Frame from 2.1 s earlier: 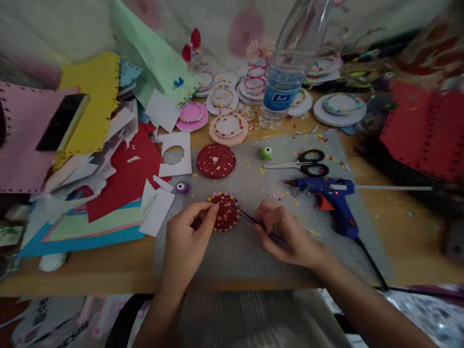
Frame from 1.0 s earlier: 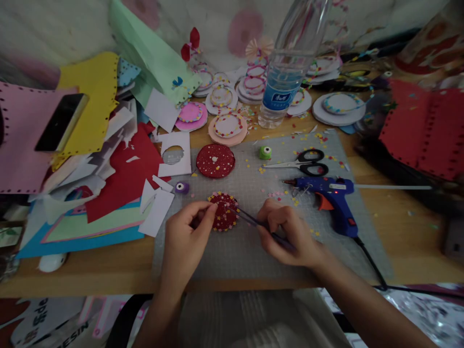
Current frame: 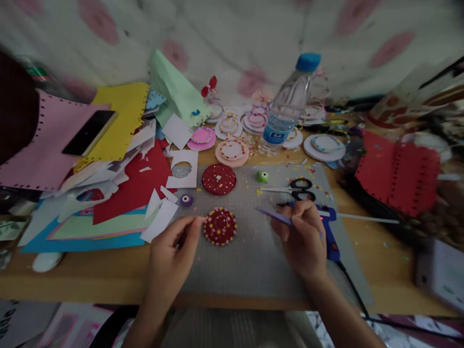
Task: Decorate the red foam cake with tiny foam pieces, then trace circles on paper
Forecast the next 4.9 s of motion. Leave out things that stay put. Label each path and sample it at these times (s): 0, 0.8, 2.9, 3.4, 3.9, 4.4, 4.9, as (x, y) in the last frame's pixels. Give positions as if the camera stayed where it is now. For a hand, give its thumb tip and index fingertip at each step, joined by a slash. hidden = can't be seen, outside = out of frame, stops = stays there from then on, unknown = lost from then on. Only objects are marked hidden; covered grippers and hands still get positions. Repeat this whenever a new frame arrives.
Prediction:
purple tweezers: (283, 219) (270, 323) (317, 259) (308, 254) (309, 251) stops
left hand: (198, 221)/(204, 221) (210, 290)/(221, 294) unknown
right hand: (290, 214)/(297, 220) (290, 319)/(283, 310) (305, 249)/(310, 246) (298, 243)/(302, 241) (301, 243)/(307, 242) (296, 243)/(302, 243) (297, 239)/(303, 240)

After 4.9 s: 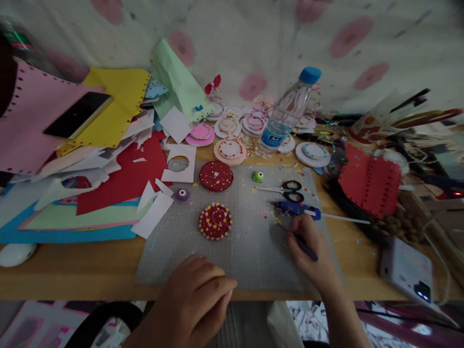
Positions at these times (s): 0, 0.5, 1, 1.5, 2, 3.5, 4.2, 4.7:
purple tweezers: (300, 243) (295, 239) (291, 202) (272, 189) (270, 189) (295, 248) (291, 257) (339, 258)
left hand: (224, 289)/(239, 294) (226, 270)/(243, 266) (226, 276)/(243, 276) (218, 279)/(236, 280) (219, 281)/(236, 283) (216, 241)/(220, 258) (220, 242)/(231, 254) (241, 179)/(250, 181)
right hand: (289, 235)/(294, 236) (287, 233)/(295, 235) (279, 202)/(276, 199) (265, 190)/(268, 190) (266, 189)/(271, 187) (282, 242)/(317, 241) (273, 248)/(315, 253) (322, 246)/(367, 262)

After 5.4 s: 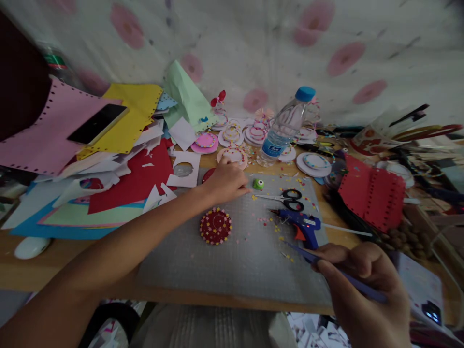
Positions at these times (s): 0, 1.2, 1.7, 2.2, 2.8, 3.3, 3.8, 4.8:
purple tweezers: (335, 270) (314, 276) (291, 267) (231, 264) (230, 289) (229, 289) (229, 285) (249, 305)
tiny yellow foam piece: hidden (258, 232) (250, 230) (219, 239) (246, 270) (246, 268) hidden hidden
left hand: (248, 190)/(239, 194) (149, 221)/(146, 223) (132, 234)/(144, 268) (233, 259)/(239, 287) (235, 298)/(214, 328) (234, 296)/(210, 321) (232, 292)/(211, 314) (238, 265)/(259, 311)
right hand: (319, 259)/(359, 277) (293, 261)/(338, 285) (274, 264)/(306, 286) (237, 298)/(238, 309) (252, 266)/(238, 266) (243, 267)/(245, 272) (253, 272)/(258, 274) (242, 284)/(239, 294)

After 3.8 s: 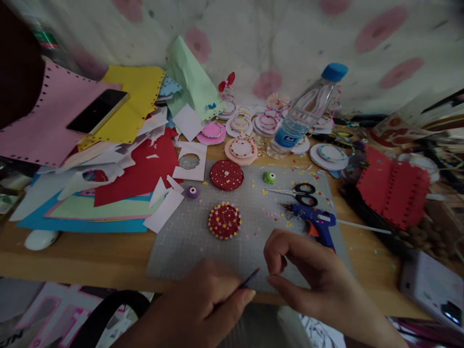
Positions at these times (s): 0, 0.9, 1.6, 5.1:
purple tweezers: (243, 284) (264, 305) (295, 187) (293, 166)
left hand: (247, 292)/(225, 314) (250, 262)/(272, 308) (213, 239)/(209, 264) (151, 211)/(152, 209)
right hand: (269, 272)/(277, 276) (256, 283)/(251, 292) (280, 177)/(285, 176) (270, 167)/(279, 169)

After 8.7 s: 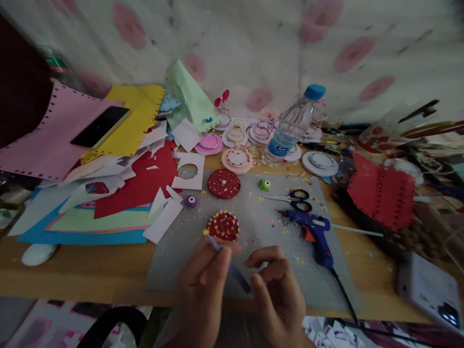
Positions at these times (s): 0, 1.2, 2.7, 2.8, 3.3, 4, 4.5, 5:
purple tweezers: (229, 264) (237, 282) (237, 282) (238, 282) (238, 282) (226, 289) (253, 290) (255, 256)
blue hot glue gun: (312, 227) (336, 252) (336, 258) (337, 258) (340, 261) (325, 229) (338, 250) (338, 250)
tiny yellow foam piece: (206, 233) (249, 255) (249, 256) (250, 256) (250, 255) (237, 241) (245, 236) (243, 230)
left hand: (225, 247)/(237, 249) (238, 283)/(227, 323) (237, 281)/(223, 320) (238, 281)/(224, 319) (236, 281)/(224, 320) (236, 269)/(235, 315) (254, 256)/(265, 275) (262, 246)/(270, 267)
right hand: (255, 275)/(259, 287) (302, 264)/(333, 269) (309, 267)/(326, 292) (311, 267)/(329, 295) (308, 270)/(331, 295) (309, 241)/(330, 240) (279, 292)/(282, 307) (268, 288)/(248, 280)

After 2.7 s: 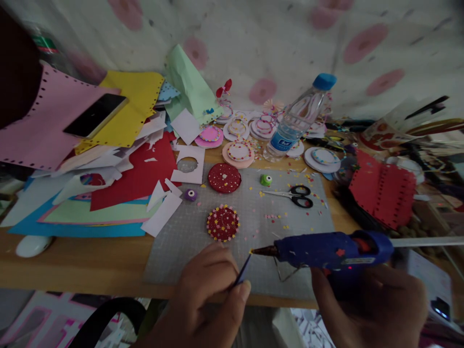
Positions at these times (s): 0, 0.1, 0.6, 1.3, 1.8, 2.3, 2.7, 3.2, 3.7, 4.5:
purple tweezers: (239, 277) (239, 277) (239, 277) (226, 284) (254, 285) (256, 251) (289, 232) (270, 211) (267, 216) (270, 217)
blue hot glue gun: (336, 253) (337, 253) (340, 257) (324, 225) (335, 245) stops
tiny yellow foam piece: (251, 251) (251, 251) (252, 250) (238, 236) (246, 230) (243, 225) (253, 200) (236, 203) (233, 208) (235, 207)
left hand: (238, 277)/(224, 316) (239, 276)/(225, 315) (237, 276)/(224, 316) (237, 264)/(235, 310) (255, 252)/(266, 270) (263, 241)/(271, 262) (227, 234)/(237, 243) (223, 216)/(224, 222) stops
right hand: (310, 262)/(328, 288) (312, 263)/(331, 291) (309, 265)/(332, 291) (310, 237)/(330, 236) (279, 287)/(282, 302) (269, 284)/(248, 275) (276, 216)/(293, 225) (257, 203)/(273, 204) (253, 208)/(268, 208) (255, 212)/(268, 210)

